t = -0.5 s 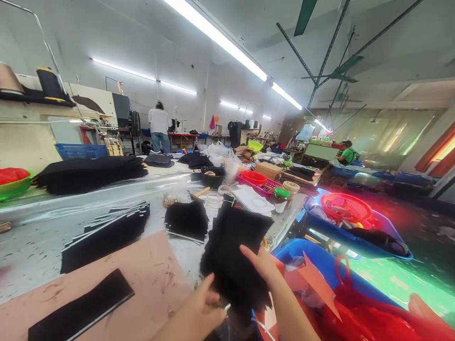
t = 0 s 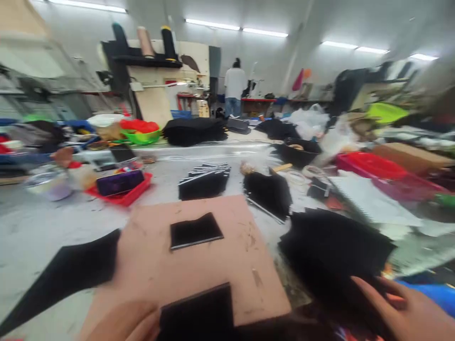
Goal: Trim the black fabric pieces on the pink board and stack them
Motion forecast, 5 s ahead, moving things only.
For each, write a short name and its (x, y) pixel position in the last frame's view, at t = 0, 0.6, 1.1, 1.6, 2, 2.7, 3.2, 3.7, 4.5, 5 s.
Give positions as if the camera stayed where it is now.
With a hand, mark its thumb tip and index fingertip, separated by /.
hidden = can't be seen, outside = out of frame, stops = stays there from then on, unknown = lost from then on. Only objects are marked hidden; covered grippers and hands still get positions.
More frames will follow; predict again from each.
stack of large black fabric pieces: (324, 246) (343, 265) stops
wide black fabric piece with taped edge: (198, 314) (198, 314) (199, 338) outside outside outside outside outside outside outside
large curved black fabric panel: (71, 270) (95, 251) (268, 239) (263, 275) (214, 271) (215, 271) (210, 267) (209, 271) (201, 277) (200, 279)

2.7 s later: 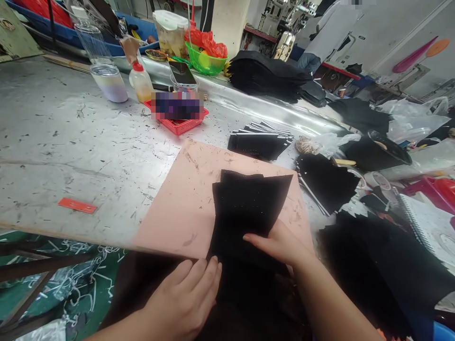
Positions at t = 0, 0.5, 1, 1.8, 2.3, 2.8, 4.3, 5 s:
small black fabric piece with taped edge: (240, 176) (240, 176) (240, 176) (240, 176) (240, 176) hidden (238, 209) (237, 207)
wide black fabric piece with taped edge: (245, 296) (247, 291) (246, 293) (251, 306) (253, 282) (273, 278) hidden hidden
large curved black fabric panel: (245, 218) (240, 213) (237, 216) (229, 217) (233, 219) (326, 212) (271, 273) (265, 262)
left hand: (214, 289)/(222, 269) (214, 288)/(223, 267) (216, 285)/(238, 269) (257, 304)/(265, 274) (264, 295)/(276, 278) unknown
right hand: (246, 233)/(242, 202) (245, 231)/(240, 218) (247, 234)/(241, 218) (264, 236)/(260, 222) (250, 197)/(247, 184) (295, 209)/(293, 219) (261, 237)/(266, 246) (267, 222)/(269, 227)

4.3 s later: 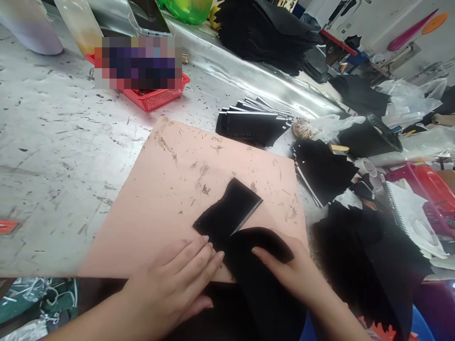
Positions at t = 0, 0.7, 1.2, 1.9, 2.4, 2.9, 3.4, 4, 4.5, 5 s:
small black fabric piece with taped edge: (227, 212) (224, 210) (224, 206) (224, 203) (226, 190) (226, 189) (225, 190) (227, 197) (162, 177) (28, 135)
large curved black fabric panel: (263, 279) (258, 262) (261, 245) (264, 254) (260, 251) (262, 249) (260, 254) (239, 252) hidden hidden
left hand: (214, 294)/(221, 258) (226, 279)/(225, 263) (232, 252)/(240, 239) (236, 252)/(249, 226) (247, 213)/(254, 204) (243, 216)/(254, 207) (245, 222)/(250, 216) (206, 226)/(194, 184) unknown
right hand: (255, 246)/(260, 255) (261, 225)/(263, 229) (269, 206)/(272, 223) (266, 205)/(274, 220) (263, 197)/(263, 198) (262, 192)/(262, 194) (260, 194)/(263, 191) (264, 230)/(260, 208) (235, 132)/(228, 129) (226, 122)/(212, 122)

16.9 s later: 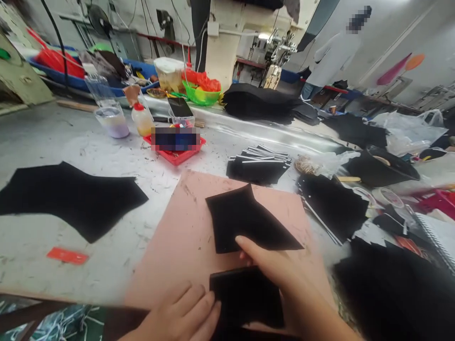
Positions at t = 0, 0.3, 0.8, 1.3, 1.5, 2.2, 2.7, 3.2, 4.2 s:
flared black fabric panel: (245, 221) (237, 243) (238, 241) (239, 238) (234, 234) (233, 228) (232, 225) (231, 224) hidden
small black fabric piece with taped edge: (247, 298) (238, 318) (239, 320) (242, 306) (252, 301) (260, 295) (265, 288) (270, 294) hidden
left hand: (212, 315)/(222, 309) (212, 323)/(223, 307) (212, 328)/(224, 308) (213, 330)/(226, 310) (215, 329)/(228, 308) (231, 337)/(238, 293) outside/(247, 292) outside/(272, 284) unknown
right hand: (238, 235)/(247, 259) (227, 263)/(227, 288) unknown

